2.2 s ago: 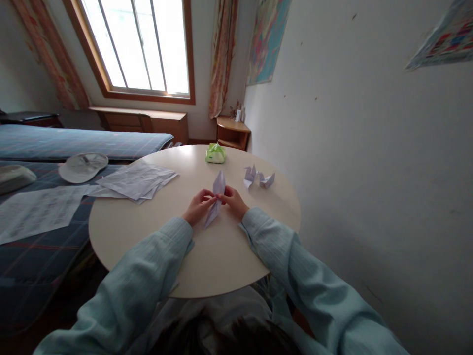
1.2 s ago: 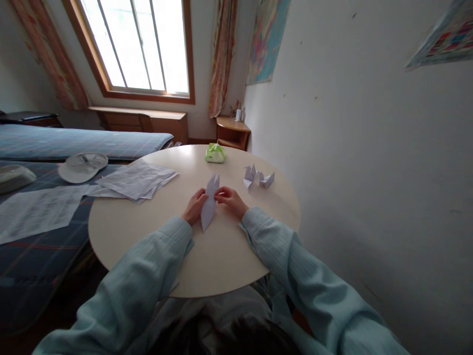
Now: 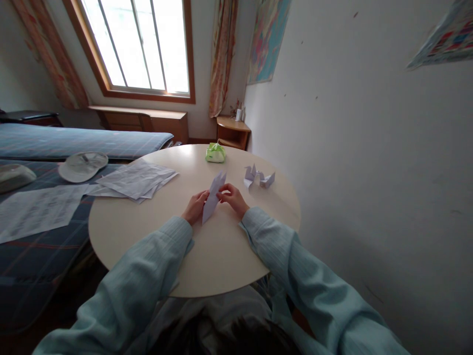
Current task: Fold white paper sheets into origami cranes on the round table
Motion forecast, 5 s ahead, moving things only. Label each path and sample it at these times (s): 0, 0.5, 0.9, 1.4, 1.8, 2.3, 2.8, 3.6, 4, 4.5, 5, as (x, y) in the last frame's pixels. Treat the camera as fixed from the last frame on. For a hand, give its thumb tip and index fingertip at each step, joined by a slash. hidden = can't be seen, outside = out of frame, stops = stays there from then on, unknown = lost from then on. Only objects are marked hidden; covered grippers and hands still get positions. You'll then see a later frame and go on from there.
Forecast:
left hand: (211, 192)/(217, 193) (216, 199)/(213, 183) (217, 200)/(215, 188) (216, 201)/(220, 192) (216, 200)/(218, 190) (216, 199)/(219, 192) (214, 196)/(211, 196) (215, 197)/(209, 196) (215, 196)/(210, 195) (210, 195)/(209, 194) (212, 199)/(209, 193)

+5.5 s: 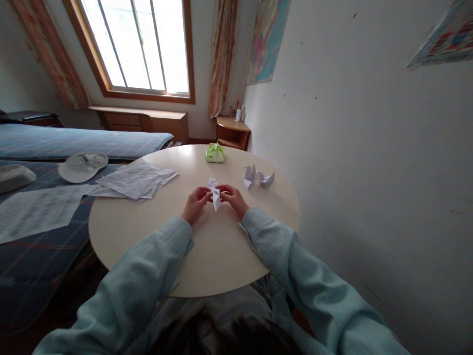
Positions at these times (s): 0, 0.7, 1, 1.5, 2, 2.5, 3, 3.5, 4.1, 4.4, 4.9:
partly folded white paper crane: (215, 194) (214, 195) (215, 196) (215, 197) (214, 196) (214, 196) (214, 197) (215, 198) (216, 192) (215, 188) (211, 183)

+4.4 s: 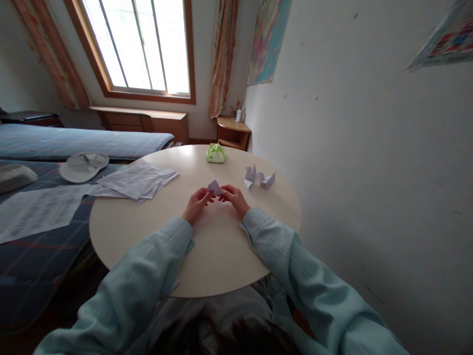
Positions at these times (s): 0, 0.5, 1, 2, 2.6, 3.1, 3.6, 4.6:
left hand: (213, 191)/(214, 193) (210, 190)/(211, 194) (212, 193)/(207, 184) (218, 198)/(215, 196) stops

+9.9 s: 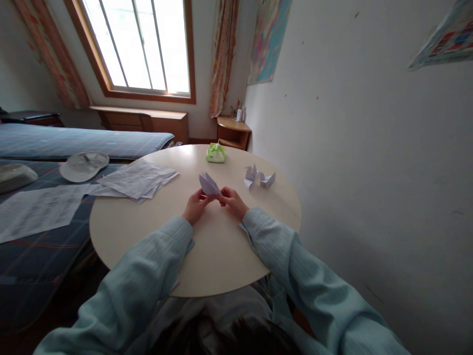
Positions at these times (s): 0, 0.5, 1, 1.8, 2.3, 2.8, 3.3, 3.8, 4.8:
partly folded white paper crane: (210, 185) (211, 186) (214, 186) (216, 189) (216, 189) (217, 189) (214, 194) stops
left hand: (215, 196)/(213, 194) (217, 197)/(216, 194) (216, 195)/(215, 196) (215, 193)/(214, 197) (210, 190)/(213, 197) (212, 193)/(215, 195) (211, 192)/(212, 191) (209, 192)/(211, 188) (207, 192)/(205, 179)
right hand: (215, 196)/(220, 196) (215, 195)/(219, 198) (215, 194)/(219, 197) (213, 201)/(213, 202) (213, 200)/(214, 201) (213, 200)/(214, 200) (211, 206)/(212, 206) stops

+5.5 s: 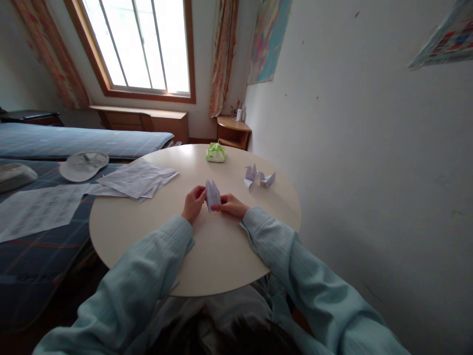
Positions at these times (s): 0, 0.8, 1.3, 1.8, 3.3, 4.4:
right hand: (211, 208)/(215, 209) (211, 208)/(212, 208) (211, 208)/(213, 209) (211, 208)/(212, 208) (211, 207)/(211, 203) (216, 195)/(219, 200)

